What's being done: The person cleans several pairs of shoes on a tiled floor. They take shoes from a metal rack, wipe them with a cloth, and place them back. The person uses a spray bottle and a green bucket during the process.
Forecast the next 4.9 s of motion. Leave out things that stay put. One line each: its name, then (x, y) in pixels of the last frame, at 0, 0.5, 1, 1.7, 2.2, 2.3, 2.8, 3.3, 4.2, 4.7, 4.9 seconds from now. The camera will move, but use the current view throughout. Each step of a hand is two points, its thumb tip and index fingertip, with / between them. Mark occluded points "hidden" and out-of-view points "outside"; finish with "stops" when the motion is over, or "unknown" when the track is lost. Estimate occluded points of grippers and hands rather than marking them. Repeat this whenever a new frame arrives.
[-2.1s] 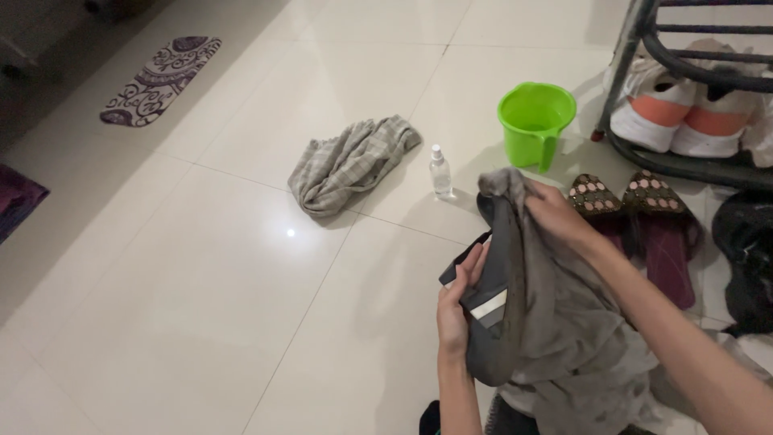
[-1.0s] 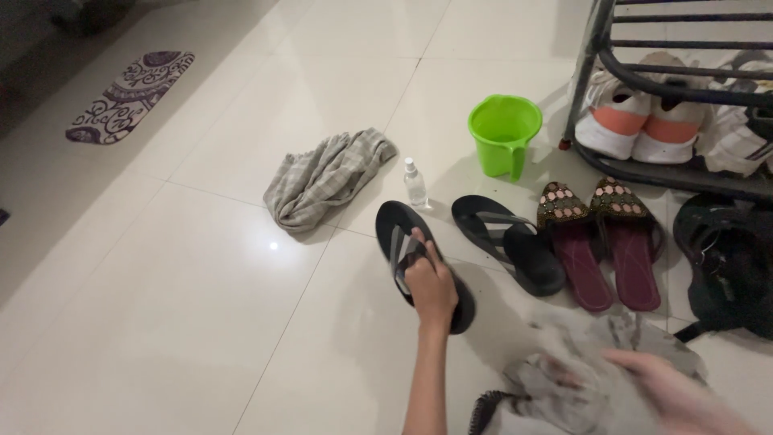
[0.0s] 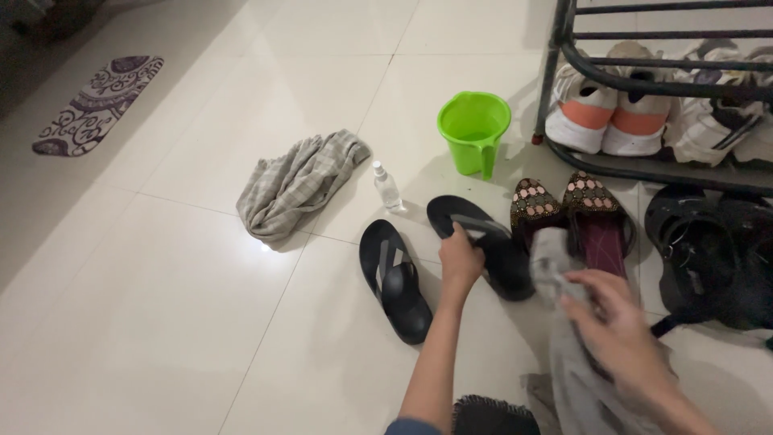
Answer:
black flip-flop with grey striped straps: (483, 245) (468, 256) (492, 274) (484, 271) (488, 289) (492, 277) (487, 274) (484, 279) (477, 283) stops
plain grey wiping cloth: (582, 350) (572, 367) (602, 372) (601, 377) (611, 380) (608, 379) (587, 379) (585, 376) (568, 353) (567, 346) (566, 347)
left hand: (476, 249)/(454, 224) (466, 284)/(461, 268) (465, 277)/(448, 260) (460, 276)/(455, 261) (465, 276)/(459, 256) (478, 279)/(464, 264) (485, 295)/(473, 285) (480, 286)/(473, 286) (491, 302)/(478, 305) (489, 293)/(482, 297) (481, 276)/(492, 274)
right hand: (568, 305)/(567, 283) (487, 296)/(483, 287) (499, 351)/(482, 307) (489, 356)/(476, 316) (532, 370)/(518, 339) (554, 338)/(554, 309) (517, 308)/(488, 284) (512, 301)/(495, 279) (518, 245)/(487, 230) (530, 234)/(493, 228) (519, 247)/(492, 226)

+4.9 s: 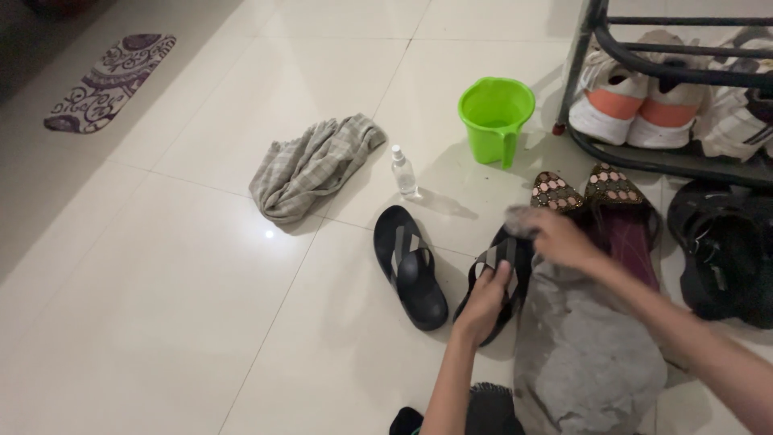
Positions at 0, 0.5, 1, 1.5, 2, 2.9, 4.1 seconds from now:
black flip-flop with grey striped straps: (498, 273) (518, 257) (501, 274) (502, 255) (495, 255) (501, 265) (486, 263)
plain grey wiping cloth: (587, 341) (597, 354) (594, 362) (609, 360) (606, 361) (607, 352) (584, 346)
left hand: (504, 266)/(513, 265) (466, 252)/(514, 244) (454, 255)/(494, 238) (455, 244)/(483, 226) (463, 243)/(483, 235) (545, 305)/(543, 277) (512, 292)/(513, 271)
right hand: (542, 239)/(515, 217) (525, 292)/(502, 261) (551, 273)/(527, 242) (539, 323)/(514, 284) (522, 311)/(511, 272) (513, 303)/(495, 274) (549, 244)/(499, 217)

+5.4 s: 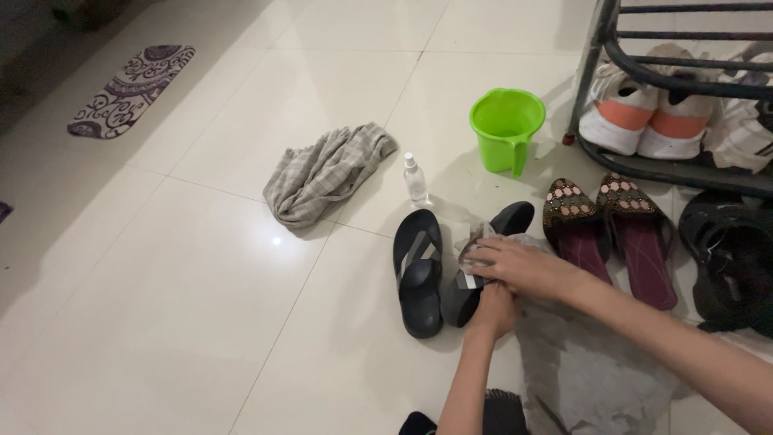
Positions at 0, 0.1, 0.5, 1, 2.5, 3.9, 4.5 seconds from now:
black flip-flop with grey striped straps: (481, 268) (483, 270) (479, 264) (484, 265) (484, 272) (508, 252) (494, 258)
plain grey wiping cloth: (589, 356) (590, 355) (590, 343) (592, 343) (603, 370) stops
left hand: (517, 298)/(517, 285) (515, 296)/(513, 284) (510, 293)/(504, 284) (508, 296)/(502, 268) (466, 276)/(486, 266) (511, 236)/(511, 233) (472, 248)/(469, 245)
right hand: (506, 278)/(466, 266) (515, 270)/(471, 259) (540, 234)/(494, 211) (527, 240)/(494, 211) (522, 327)/(512, 286) (539, 320)/(538, 278) (548, 337)/(528, 313)

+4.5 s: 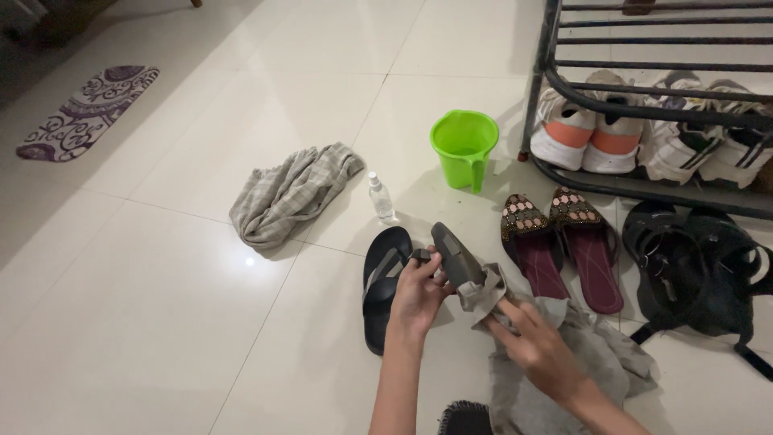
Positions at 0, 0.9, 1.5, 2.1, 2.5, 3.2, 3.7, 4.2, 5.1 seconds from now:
black flip-flop with grey striped straps: (457, 263) (462, 284) (453, 282) (456, 282) stops
plain grey wiping cloth: (562, 360) (566, 353) (562, 356) (536, 338) (539, 341) (536, 327) (530, 325) (530, 325) (534, 347)
left hand: (436, 255)/(433, 252) (442, 272)/(450, 270) (458, 275)/(465, 271) (466, 283)/(471, 284) (470, 280)/(474, 286) (471, 285)/(465, 302) (476, 286)/(468, 303) (474, 283)/(470, 302) (465, 280)/(466, 290)
right hand: (509, 336)/(490, 314) (589, 265)/(594, 247) (530, 276)/(524, 263) (463, 247)/(451, 227) (485, 275)/(459, 256) (480, 249)/(458, 230) (468, 240)/(441, 237) (474, 232)/(442, 227) (477, 269)/(469, 252)

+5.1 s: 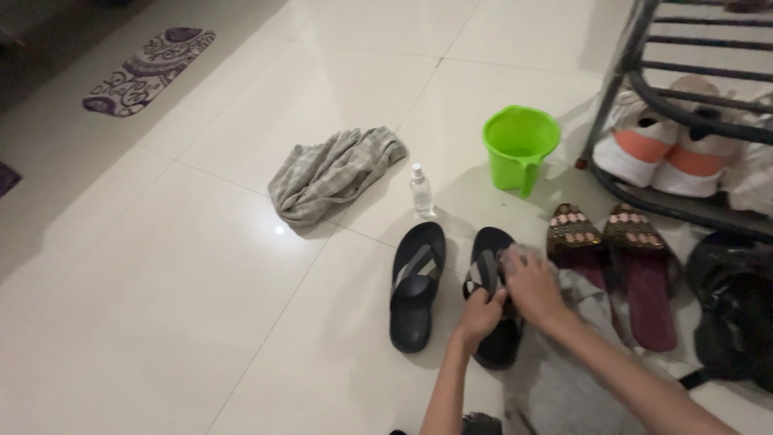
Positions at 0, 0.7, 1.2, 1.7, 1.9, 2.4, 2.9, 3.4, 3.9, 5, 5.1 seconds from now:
right hand: (516, 280)/(511, 260) (507, 253)/(497, 241) (517, 298)/(506, 292) (510, 254)/(497, 238) (508, 264)/(497, 250) (522, 284)/(510, 266) (508, 279)/(507, 273) (522, 249)/(509, 231) (515, 296)/(511, 294) (526, 276)/(517, 268) (527, 260)/(515, 247)

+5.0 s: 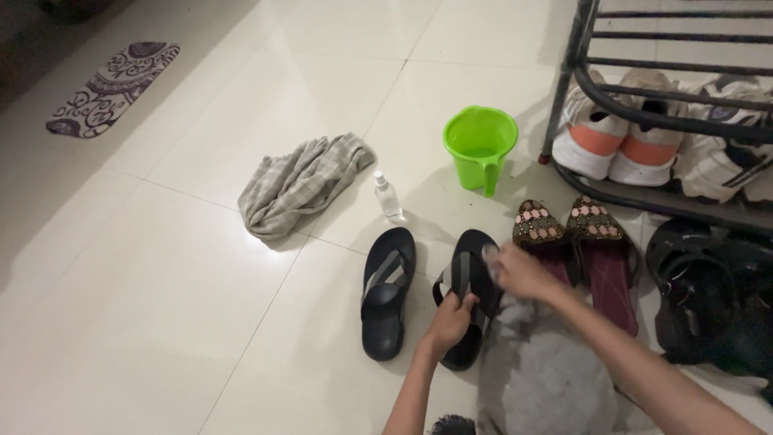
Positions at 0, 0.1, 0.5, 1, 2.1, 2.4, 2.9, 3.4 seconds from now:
black flip-flop with grey striped straps: (467, 295) (469, 295) (467, 295) (473, 299) (475, 290) (474, 287) (473, 289) (454, 280)
plain grey wiping cloth: (550, 369) (546, 366) (545, 382) (558, 387) (558, 373) (559, 377) (554, 372) (551, 391)
left hand: (472, 296)/(476, 301) (473, 295)/(477, 300) (471, 294)/(478, 297) (450, 279)/(467, 275) (441, 282)/(462, 274) (440, 282)/(466, 283) (441, 285)/(462, 277) (449, 277)/(466, 276)
right hand: (495, 274)/(486, 266) (495, 258)/(483, 245) (490, 295)/(482, 276) (486, 288)/(469, 268) (463, 289)/(451, 267) (469, 318)/(451, 302) (468, 291)/(453, 270) (536, 319)/(515, 295)

